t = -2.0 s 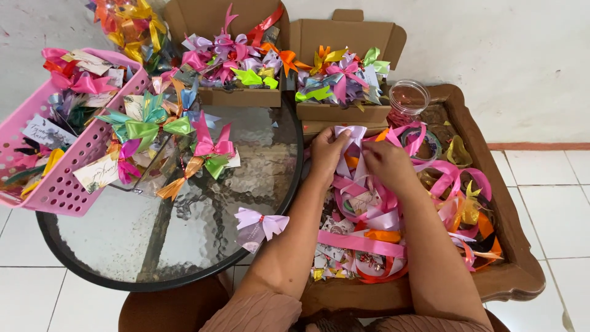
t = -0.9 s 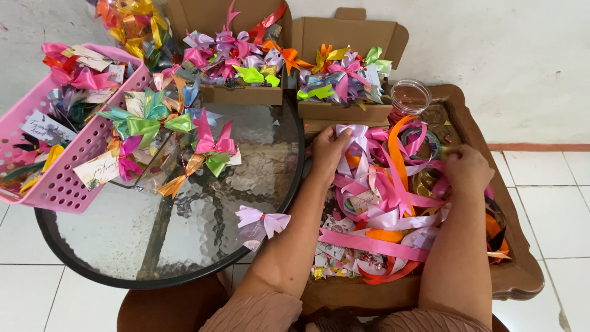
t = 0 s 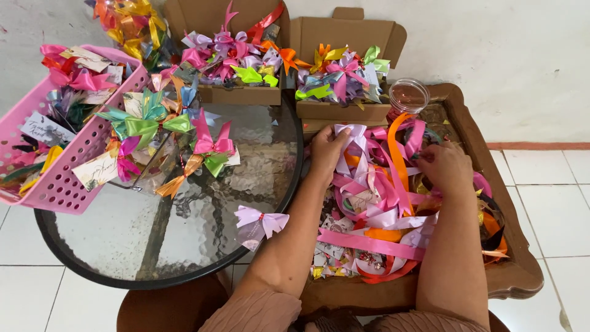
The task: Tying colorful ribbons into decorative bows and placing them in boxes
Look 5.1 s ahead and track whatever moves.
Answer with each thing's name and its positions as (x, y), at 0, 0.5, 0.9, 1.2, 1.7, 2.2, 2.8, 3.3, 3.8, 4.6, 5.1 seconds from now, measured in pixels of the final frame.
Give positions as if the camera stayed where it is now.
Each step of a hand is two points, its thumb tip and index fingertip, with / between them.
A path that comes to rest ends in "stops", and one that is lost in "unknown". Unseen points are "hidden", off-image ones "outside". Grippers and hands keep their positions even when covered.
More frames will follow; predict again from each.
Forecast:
tangle of pink, orange and lavender ribbons: (401, 183) (403, 180) (406, 180) (406, 175) (417, 176) (414, 175) (411, 183) (410, 179) (412, 176) (409, 173) (414, 178)
right hand: (416, 158)/(423, 154) (438, 155)/(444, 152) (374, 156)/(393, 138) (393, 159)/(411, 140) (419, 153)/(439, 138) (396, 145)/(407, 135) (393, 171)/(384, 154) (417, 162)/(408, 149) (417, 146)/(418, 145) (415, 145)/(420, 120) (362, 169)/(365, 160)

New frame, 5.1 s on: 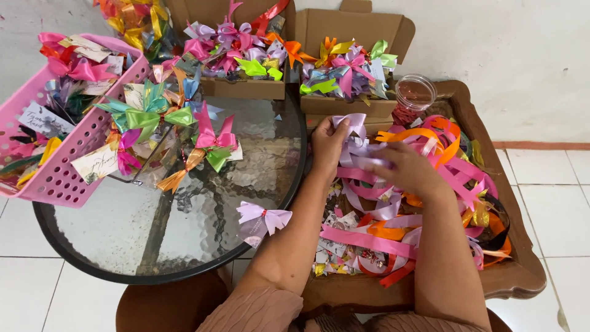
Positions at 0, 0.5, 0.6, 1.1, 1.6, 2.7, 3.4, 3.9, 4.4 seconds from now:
lavender bow with notched tails: hidden hidden hidden hidden hidden (389, 137) (360, 126) (272, 176) (254, 183)
right hand: (366, 165)/(369, 156) (417, 124)/(397, 139) (425, 123)/(411, 135) (412, 137)/(414, 127) (390, 142)/(392, 136) (395, 142)/(397, 131) (357, 144)/(361, 151) (316, 174)/(318, 143) (257, 227)/(248, 203)

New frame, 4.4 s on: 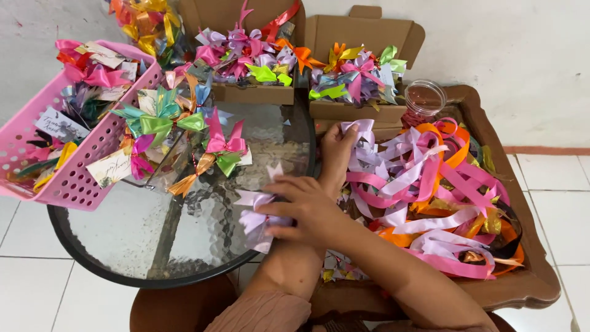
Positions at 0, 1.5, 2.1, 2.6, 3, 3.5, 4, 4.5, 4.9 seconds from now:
lavender ribbon bow: (360, 133) (361, 133) (377, 142) (378, 142) (377, 142) (378, 145) (375, 143) stops
small packet with lavender bow: (264, 225) (249, 188) stops
lavender bow with notched tails: (263, 189) (263, 165) stops
left hand: (355, 127)/(354, 125) (357, 127)/(353, 125) (379, 138)/(378, 136) (384, 141)/(381, 140) (383, 140)/(380, 139) (386, 145)/(382, 145) (384, 143)/(382, 140) (378, 148)/(380, 138) (377, 144)/(379, 136)
right hand: (266, 233)/(257, 209) (390, 172)/(395, 169) (386, 149)/(389, 145) (386, 145)/(389, 143) (388, 146)/(391, 145) (391, 142)/(394, 140) (385, 144)/(388, 141) stops

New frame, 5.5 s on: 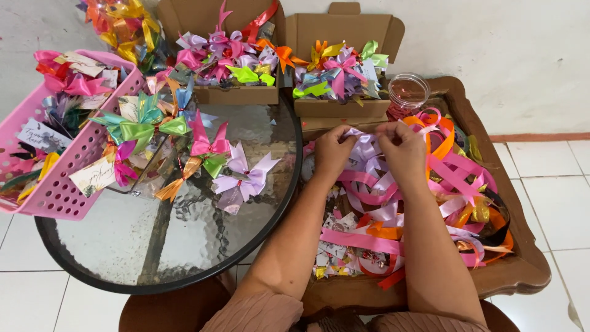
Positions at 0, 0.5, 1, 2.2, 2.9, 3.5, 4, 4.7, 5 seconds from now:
lavender ribbon bow: (360, 139) (355, 137) (356, 137) (354, 129) (372, 139) (374, 153) (372, 154) (365, 149) (366, 149)
left hand: (358, 138)/(358, 134) (352, 131)/(350, 128) (354, 132)/(353, 129) (349, 120)/(345, 119) (366, 134)/(363, 129) (376, 153)/(371, 148) (373, 154)/(370, 150) (368, 145)/(367, 141) (369, 144)/(368, 139)
right hand: (379, 139)/(377, 132) (366, 141)/(369, 131) (368, 139)/(370, 137) (351, 137)/(352, 138) (361, 147)/(366, 137) (377, 148)/(379, 144) (373, 147)/(375, 144) (367, 148)/(369, 132) (368, 148)/(370, 131)

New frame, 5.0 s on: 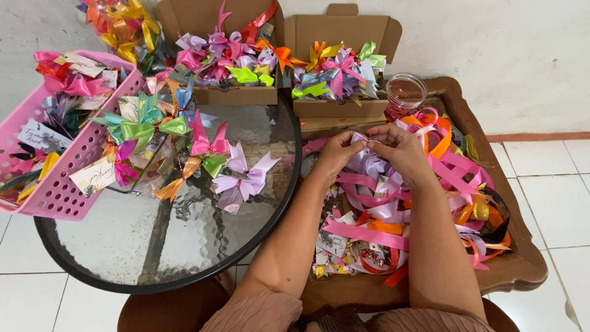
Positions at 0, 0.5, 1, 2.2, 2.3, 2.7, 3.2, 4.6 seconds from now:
lavender ribbon bow: (364, 148) (363, 147) (359, 147) (359, 144) (358, 143) (354, 140) (354, 139) (364, 133)
left hand: (367, 143)/(366, 138) (370, 141)/(366, 140) (366, 140)/(364, 140) (366, 138)/(365, 134) (365, 137)/(363, 133) (358, 133)/(358, 128) stops
right hand: (366, 146)/(369, 130) (368, 147)/(369, 133) (365, 146)/(364, 136) (367, 136)/(364, 131) (366, 135)/(365, 131) (365, 134)/(367, 138) (364, 139)/(359, 136) (356, 137)/(365, 126)

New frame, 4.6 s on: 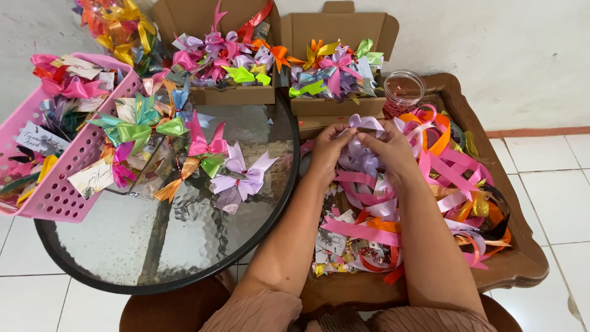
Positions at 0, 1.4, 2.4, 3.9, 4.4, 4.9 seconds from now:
right hand: (354, 136)/(363, 125) (352, 140)/(357, 134) (346, 142)/(351, 139) (357, 151)/(360, 129) (375, 132)/(383, 111) (350, 142)/(359, 116)

